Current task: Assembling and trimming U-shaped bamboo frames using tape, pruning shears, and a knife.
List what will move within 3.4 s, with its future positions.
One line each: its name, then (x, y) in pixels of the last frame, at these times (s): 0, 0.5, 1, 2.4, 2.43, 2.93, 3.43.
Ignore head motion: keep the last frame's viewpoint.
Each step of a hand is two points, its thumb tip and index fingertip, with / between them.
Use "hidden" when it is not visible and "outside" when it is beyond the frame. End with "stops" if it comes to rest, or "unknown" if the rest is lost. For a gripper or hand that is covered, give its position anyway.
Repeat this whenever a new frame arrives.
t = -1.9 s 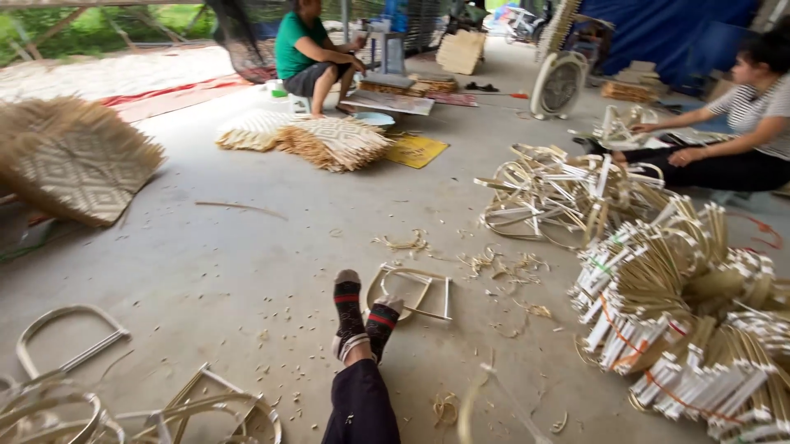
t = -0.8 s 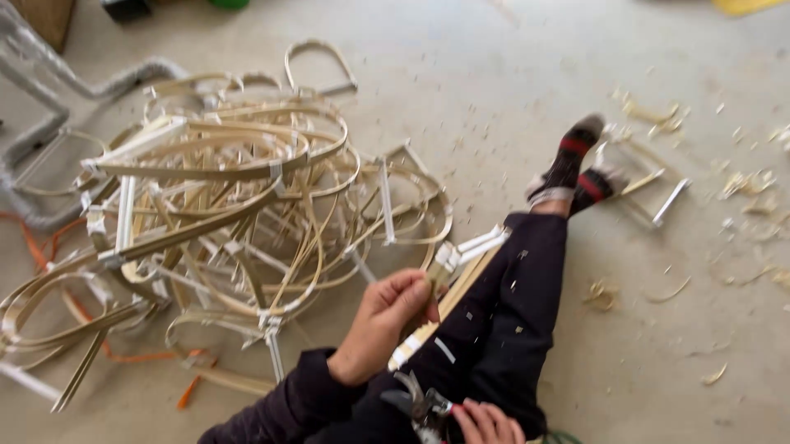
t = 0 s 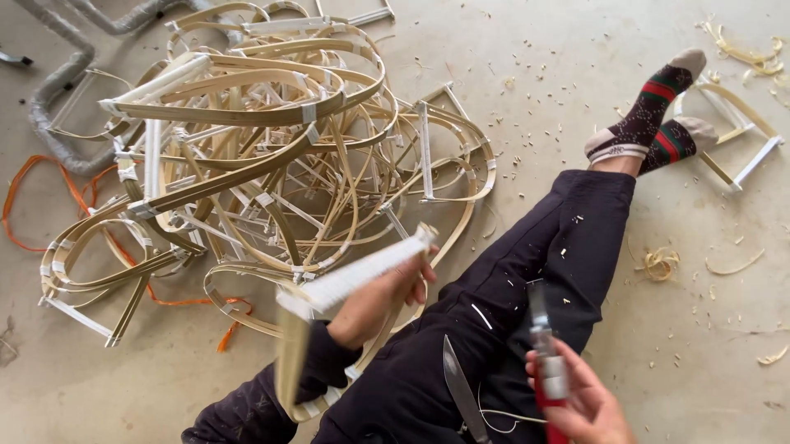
U-shaped bamboo frame with white crossbar: (352, 321) (461, 413) (466, 424) (517, 427) (515, 427) (514, 437) (452, 394)
red-handled pruning shears: (547, 364) (691, 412) (596, 405) (656, 390) (668, 393) outside (628, 380)
left hand: (411, 261)/(432, 252) (479, 359)/(499, 360) (485, 380)/(503, 382) (529, 383)/(549, 358) (530, 382)/(548, 361) (523, 382)/(538, 387) (482, 309)/(493, 313)
right hand: (543, 412)/(544, 343) (591, 405)/(615, 373) (534, 438)/(535, 377) (513, 382)/(522, 360) (516, 386)/(531, 356) (625, 425)/(647, 397) (548, 388)/(572, 342)

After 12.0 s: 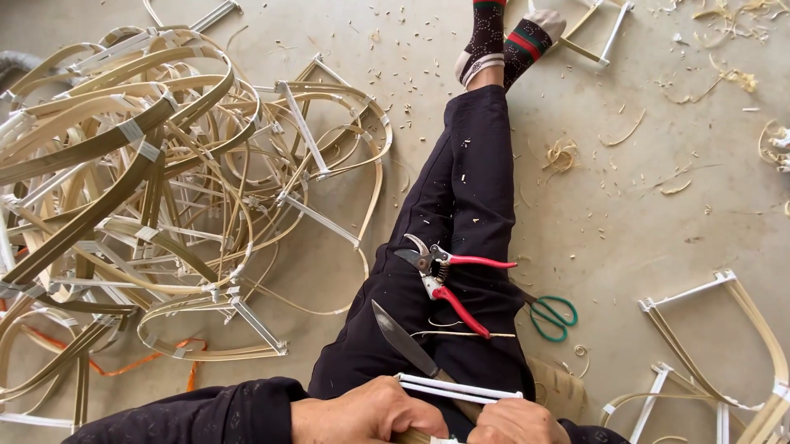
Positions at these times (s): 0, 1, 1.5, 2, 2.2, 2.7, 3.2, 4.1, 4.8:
U-shaped bamboo frame with white crossbar: (454, 409) hidden hidden (447, 420) (448, 419) (444, 417) (446, 420) (439, 414) (455, 389)

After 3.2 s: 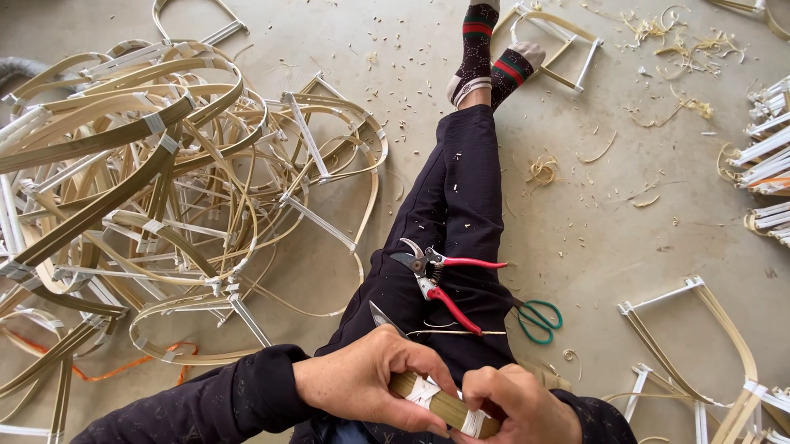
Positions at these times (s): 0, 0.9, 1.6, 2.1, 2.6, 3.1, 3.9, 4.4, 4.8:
U-shaped bamboo frame with white crossbar: (444, 402) (435, 411) (452, 381) (462, 369) (466, 346) (450, 295) (321, 269) (213, 249) (113, 230)
U-shaped bamboo frame with white crossbar: (689, 342) (689, 342) (689, 342) (689, 342) (689, 342) (689, 342) (689, 342) (678, 345) (627, 270)
left hand: (434, 436)/(451, 406) (412, 432)/(428, 419) (442, 394)/(446, 373) (441, 411)/(458, 330) (420, 357)/(437, 329) (402, 290)/(410, 252) (312, 215)/(330, 214) (333, 199)/(336, 178) (380, 231)/(380, 196)
right hand: (458, 435)/(476, 401) outside (484, 408)/(495, 374) (527, 380)/(530, 353) (525, 356)/(524, 335) (532, 299)/(530, 275) (545, 331)/(544, 305) (623, 361)/(642, 353) (636, 341)/(635, 330)

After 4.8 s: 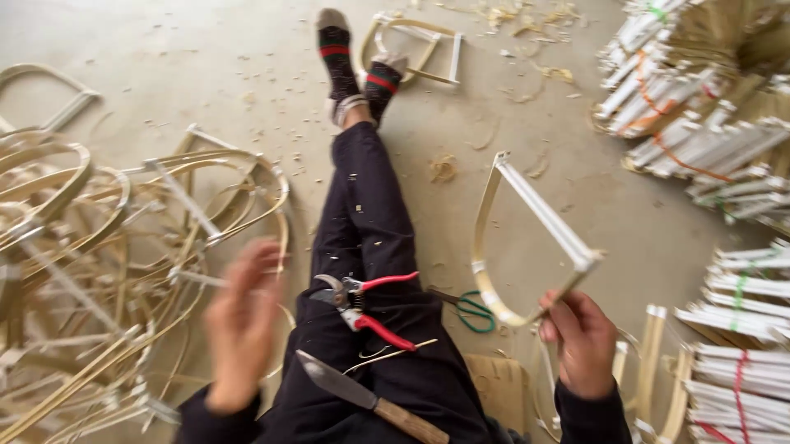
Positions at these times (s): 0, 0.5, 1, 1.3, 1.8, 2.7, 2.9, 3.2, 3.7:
U-shaped bamboo frame with white crossbar: (528, 244) (410, 317) (213, 431) outside outside (293, 424) (301, 424) (319, 426) (257, 358)
red-handled pruning shears: (359, 303) (359, 303) (359, 303) (352, 298) (479, 310) (395, 392) (397, 391) (400, 379) (421, 310)
left hand: (277, 282)/(266, 246) (349, 289)/(358, 262) (280, 313)/(299, 293) (282, 353)/(305, 340) (306, 369)/(325, 358) (338, 385)/(362, 367) (344, 389)/(367, 373) (344, 382)/(365, 372) (218, 357)/(220, 306)
right hand: (554, 306)/(551, 296) (466, 376)/(455, 369) (358, 371)/(343, 303) (370, 326)/(354, 275) (417, 329)/(422, 294) (399, 409)/(378, 348) (392, 406)/(374, 344) (393, 387)/(384, 352) (386, 346)/(372, 316)

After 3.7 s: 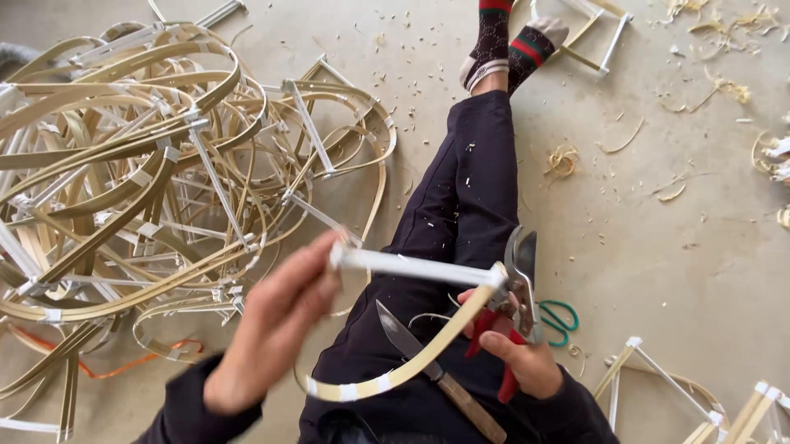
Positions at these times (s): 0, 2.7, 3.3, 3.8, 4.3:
U-shaped bamboo frame with white crossbar: (395, 314) hidden (3, 246) (3, 246) hidden
U-shaped bamboo frame with white crossbar: (644, 397) (666, 355) (434, 340) (407, 343) (397, 330)
red-handled pruning shears: (516, 308) (451, 324) stops
left hand: (338, 293)/(348, 245) (261, 220)/(248, 178) (406, 232)/(423, 218) (381, 239)/(395, 230) (364, 317)/(374, 264)
right hand: (481, 335)/(472, 300) (675, 372)/(685, 359) (444, 411)/(434, 403) (416, 417)/(402, 399) (465, 332)/(458, 313)

